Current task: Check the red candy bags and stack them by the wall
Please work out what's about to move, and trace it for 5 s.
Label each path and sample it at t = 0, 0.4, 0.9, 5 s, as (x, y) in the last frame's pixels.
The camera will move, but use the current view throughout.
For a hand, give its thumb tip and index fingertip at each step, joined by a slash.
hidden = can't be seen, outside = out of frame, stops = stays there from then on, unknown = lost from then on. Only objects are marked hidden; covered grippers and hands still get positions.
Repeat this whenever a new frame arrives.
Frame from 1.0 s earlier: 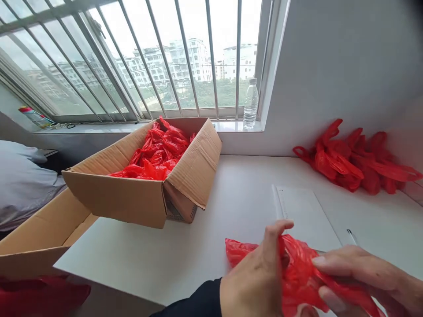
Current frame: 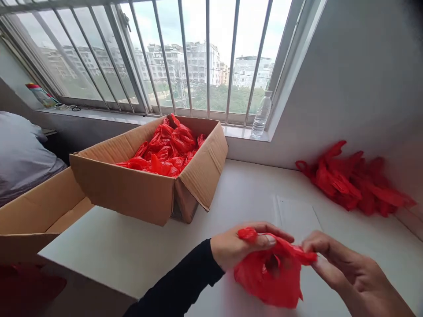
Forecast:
red plastic candy bag: (270, 271) (275, 265) (269, 257) hidden
red plastic candy bag: (334, 180) (334, 180) (334, 180) (297, 205)
left hand: (281, 242)/(294, 244) (286, 253)/(286, 256) (254, 236)/(270, 226) unknown
right hand: (309, 256)/(307, 266) (303, 264)/(305, 272) (282, 226)/(260, 226) (304, 219)/(297, 205)

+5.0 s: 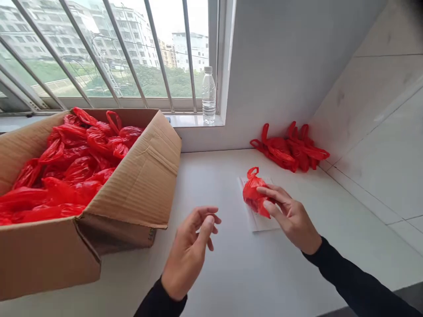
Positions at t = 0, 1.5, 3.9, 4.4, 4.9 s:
red plastic candy bag: (256, 194) (249, 273) (247, 293) (251, 289) (254, 286)
right hand: (264, 205)/(256, 192) (259, 240)/(260, 240) (257, 267)/(250, 271) unknown

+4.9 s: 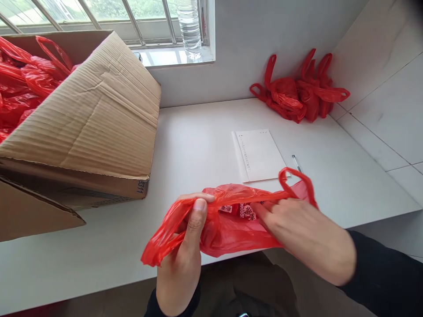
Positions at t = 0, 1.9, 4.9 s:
red plastic candy bag: (231, 225) (260, 227) (4, 30)
left hand: (205, 201)/(211, 203) (298, 280)/(279, 224) outside
right hand: (284, 221)/(265, 223) (274, 185)/(271, 134) unknown

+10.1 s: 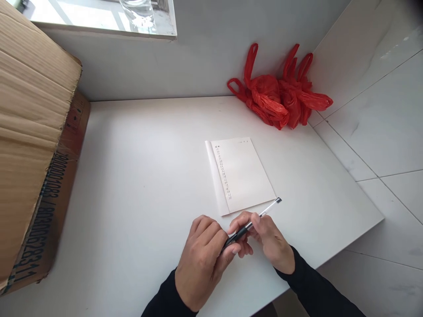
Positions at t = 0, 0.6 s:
left hand: (234, 244)/(233, 254) (229, 239)/(222, 256)
right hand: (248, 216)/(228, 232) (254, 211)/(243, 211)

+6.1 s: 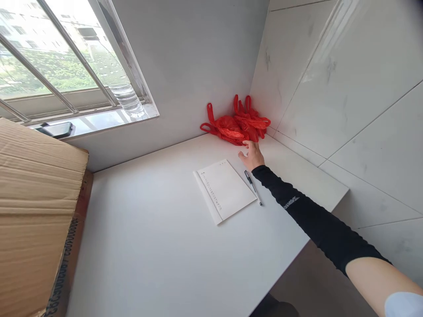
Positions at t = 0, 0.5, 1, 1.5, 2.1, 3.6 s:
red plastic candy bag: (226, 125) (224, 128) (178, 146) (153, 178) (163, 188) (200, 273)
right hand: (240, 153)/(243, 143) (229, 137)/(233, 131) (190, 151)/(190, 150) (174, 181)/(175, 175) (188, 191)/(185, 191) (213, 239)/(214, 238)

